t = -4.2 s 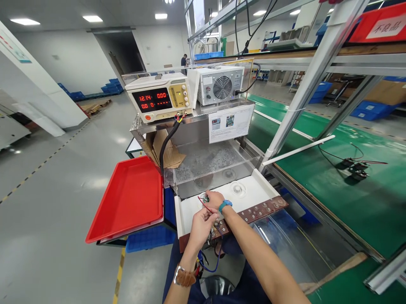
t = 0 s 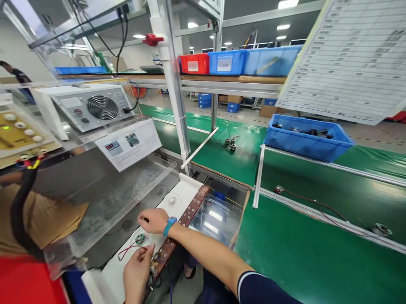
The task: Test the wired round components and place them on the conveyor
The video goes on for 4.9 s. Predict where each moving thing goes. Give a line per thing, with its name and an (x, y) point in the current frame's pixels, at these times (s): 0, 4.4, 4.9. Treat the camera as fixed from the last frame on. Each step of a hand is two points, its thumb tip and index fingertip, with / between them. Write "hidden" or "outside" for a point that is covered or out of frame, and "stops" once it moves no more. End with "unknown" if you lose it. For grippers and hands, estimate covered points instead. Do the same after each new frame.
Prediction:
round circuit component with red and black wires: hidden (306, 166) (319, 198)
round circuit component with red and black wires: (278, 190) (294, 224) (269, 208)
right hand: (138, 221)/(138, 220) (305, 155)/(301, 149) (312, 188)/(311, 189)

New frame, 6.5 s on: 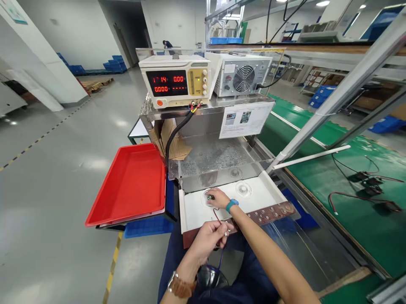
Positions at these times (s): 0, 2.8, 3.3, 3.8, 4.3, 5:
round circuit component with red and black wires: (211, 197) (246, 178) outside outside hidden hidden
round circuit component with red and black wires: outside outside outside outside (226, 194) (211, 198)
right hand: (208, 202)/(205, 196) (248, 181)/(250, 176) outside outside (219, 194)/(227, 194) (213, 199)/(211, 191)

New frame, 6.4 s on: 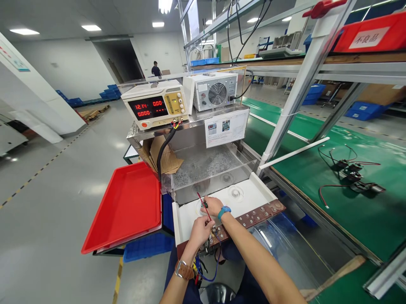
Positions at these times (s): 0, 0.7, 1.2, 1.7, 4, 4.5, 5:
round circuit component with red and black wires: hidden hidden hidden hidden hidden outside (338, 229)
right hand: (202, 209)/(205, 202) (201, 210)/(204, 201) (200, 208)/(203, 198) (202, 209)/(204, 201) (405, 226)/outside outside (335, 245)/(341, 220)

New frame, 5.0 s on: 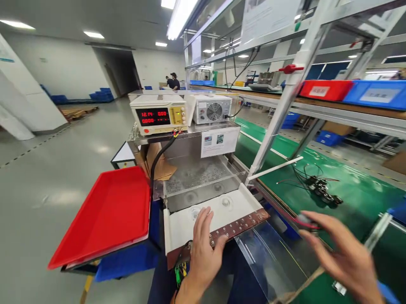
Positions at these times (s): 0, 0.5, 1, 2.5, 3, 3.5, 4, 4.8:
round circuit component with red and black wires: (306, 221) (193, 212) stops
left hand: (220, 233)/(212, 213) (177, 264)/(180, 270) (214, 275)/(217, 296) (208, 225)/(205, 229) (207, 226)/(204, 230) stops
right hand: (304, 234)/(307, 213) (192, 216)/(194, 210) (189, 218)/(197, 210) (193, 216)/(196, 209) stops

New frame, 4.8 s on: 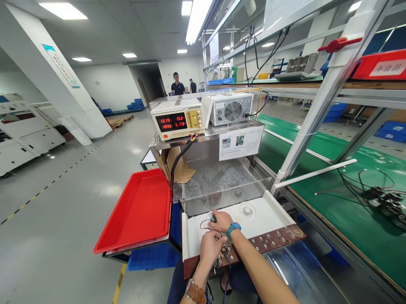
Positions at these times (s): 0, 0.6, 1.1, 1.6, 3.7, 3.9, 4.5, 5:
round circuit component with black wire: hidden hidden hidden hidden hidden (286, 230) (213, 218) (211, 215)
left hand: (224, 238)/(221, 243) (224, 238)/(221, 243) (224, 239)/(221, 242) (224, 239)/(222, 242) (251, 258)/(250, 237) outside/(262, 237) (194, 247)/(187, 235) (200, 242)/(202, 246)

